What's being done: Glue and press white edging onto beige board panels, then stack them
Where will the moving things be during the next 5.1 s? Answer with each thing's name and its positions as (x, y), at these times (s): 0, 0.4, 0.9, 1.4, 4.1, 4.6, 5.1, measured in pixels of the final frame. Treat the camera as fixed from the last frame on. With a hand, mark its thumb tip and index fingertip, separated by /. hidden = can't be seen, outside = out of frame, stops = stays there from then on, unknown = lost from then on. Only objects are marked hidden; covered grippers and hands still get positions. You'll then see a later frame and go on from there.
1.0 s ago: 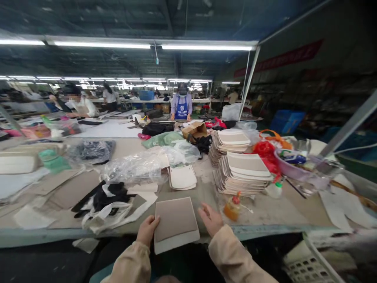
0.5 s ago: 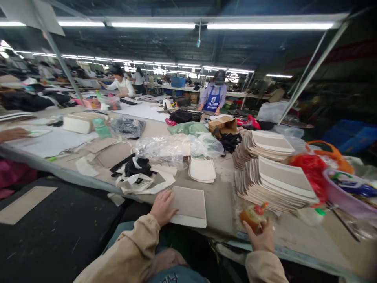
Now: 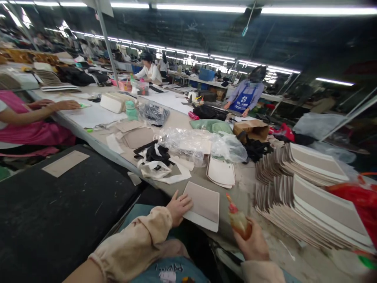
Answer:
amber glue bottle with red nozzle: (232, 215) (204, 199) (202, 197) (227, 210) (275, 238) stops
white edging strip: hidden hidden hidden hidden (182, 169) (181, 170) (177, 181)
left hand: (182, 220)/(194, 205) (181, 220)/(194, 205) (182, 220)/(194, 205) (183, 220)/(194, 206) (186, 174)/(186, 171) (183, 175)/(185, 174) (180, 183)/(183, 186)

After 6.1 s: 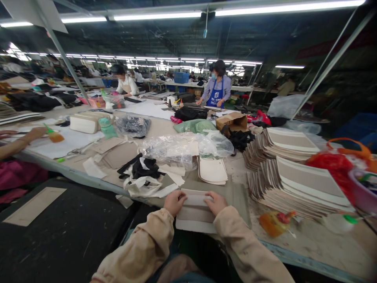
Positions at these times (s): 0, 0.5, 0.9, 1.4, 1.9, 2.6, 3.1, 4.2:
beige panel with white backing: (196, 213) (196, 213) (196, 213) (196, 213) (196, 213) (196, 211) (194, 213) (189, 228)
left hand: (185, 197)/(185, 196) (188, 193)/(187, 186) (182, 195)/(177, 185) (182, 203)/(181, 198) (182, 203)/(182, 190) (182, 203)/(183, 193) (181, 192)/(183, 193) (177, 198)/(179, 198)
right hand: (206, 199)/(205, 195) (208, 195)/(209, 187) (200, 204)/(197, 190) (187, 214)/(188, 198) (187, 213)/(186, 197) (209, 203)/(212, 194) (210, 197)/(208, 196) (208, 205)/(205, 203)

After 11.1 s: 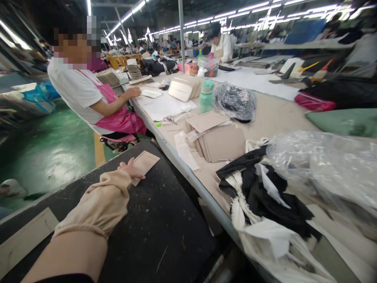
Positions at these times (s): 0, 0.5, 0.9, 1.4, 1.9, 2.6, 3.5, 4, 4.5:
plain beige board: (142, 166) (177, 210) outside hidden hidden hidden outside outside outside

